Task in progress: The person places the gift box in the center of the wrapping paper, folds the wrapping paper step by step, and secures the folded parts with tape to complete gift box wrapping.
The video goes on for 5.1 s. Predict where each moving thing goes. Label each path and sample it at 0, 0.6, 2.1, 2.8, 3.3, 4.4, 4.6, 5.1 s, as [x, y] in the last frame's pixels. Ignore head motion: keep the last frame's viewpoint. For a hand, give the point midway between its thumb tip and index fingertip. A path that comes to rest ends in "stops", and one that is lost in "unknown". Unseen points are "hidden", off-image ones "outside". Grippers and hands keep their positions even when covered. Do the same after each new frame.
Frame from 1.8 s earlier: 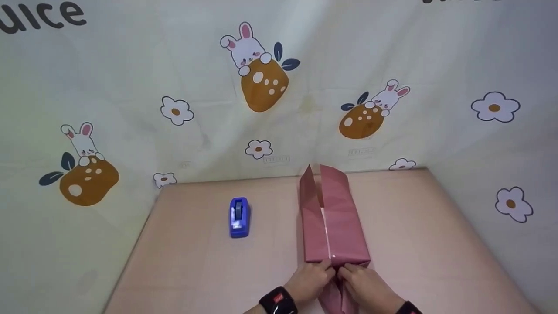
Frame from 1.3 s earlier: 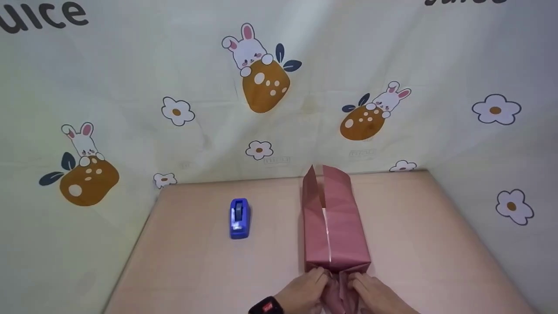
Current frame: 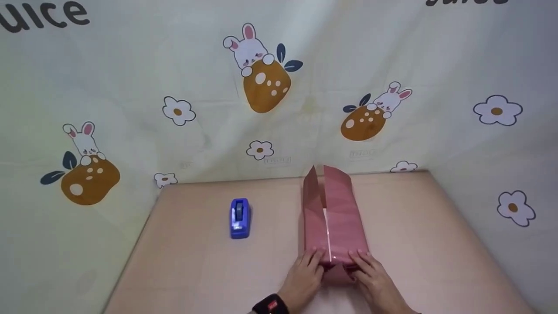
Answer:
left hand: [316, 276] [317, 270] [326, 264] [331, 266] [328, 257] [328, 247] [327, 247] [327, 252]
right hand: [348, 281] [349, 268] [347, 266] [345, 266] [345, 260] [341, 251] stops

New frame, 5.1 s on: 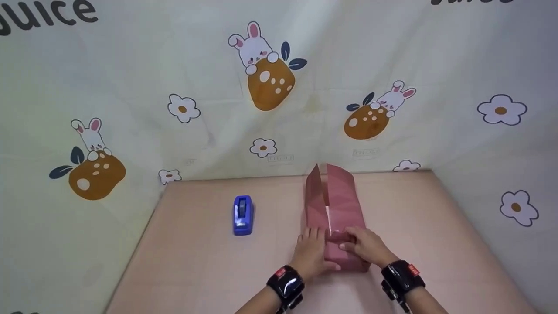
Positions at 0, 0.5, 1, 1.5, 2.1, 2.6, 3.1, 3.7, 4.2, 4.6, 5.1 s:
left hand: [329, 249] [328, 242] [327, 238] [326, 237] [335, 248] [332, 245] [325, 242] [334, 250] [333, 250] [306, 242] [233, 221]

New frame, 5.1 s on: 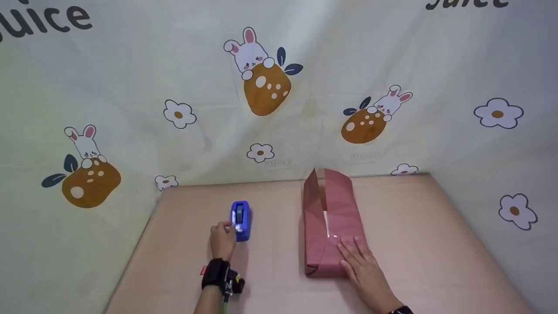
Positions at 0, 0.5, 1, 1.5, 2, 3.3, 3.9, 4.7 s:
strip of clear tape: hidden [239, 225] [238, 227] [238, 232] [238, 238] [237, 239] [239, 240] [320, 248]
left hand: [230, 227] [234, 230] [233, 232] [235, 238] [235, 243] [234, 248] [238, 246] [317, 250]

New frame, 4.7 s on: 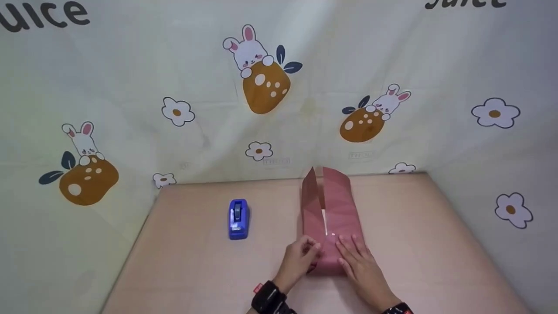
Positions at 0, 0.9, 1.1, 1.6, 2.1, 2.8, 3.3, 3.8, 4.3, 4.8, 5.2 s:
strip of clear tape: [318, 246] [332, 240] [332, 240] [333, 240] [334, 241] [337, 236] [337, 231] stops
left hand: [315, 248] [326, 247] [326, 247] [327, 248] [327, 250] [330, 251] [332, 249] stops
right hand: [335, 254] [339, 246] [338, 243] [332, 243] [333, 243] [340, 235] [341, 225] [335, 227] [333, 237] [334, 241] [333, 246]

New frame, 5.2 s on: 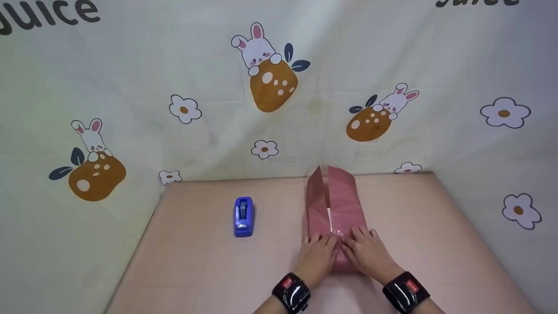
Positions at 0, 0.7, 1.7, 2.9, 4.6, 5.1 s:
gift box in pink wrapping paper: [337, 224] [337, 224] [337, 224] [337, 224] [336, 244] [334, 249]
left hand: [336, 246] [342, 248] [340, 249] [339, 247] [297, 244] [283, 237]
right hand: [339, 244] [341, 235] [340, 233] [343, 241] unknown

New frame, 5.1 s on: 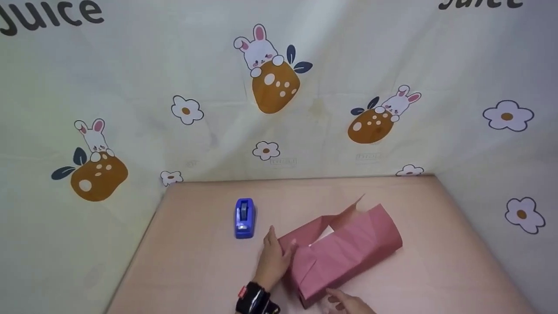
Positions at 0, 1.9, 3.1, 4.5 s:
gift box in pink wrapping paper: [335, 251] [331, 263] [319, 250] [321, 247]
left hand: [284, 239] [297, 266] [290, 236] [291, 256]
right hand: [322, 303] [344, 238] [341, 240] [348, 262]

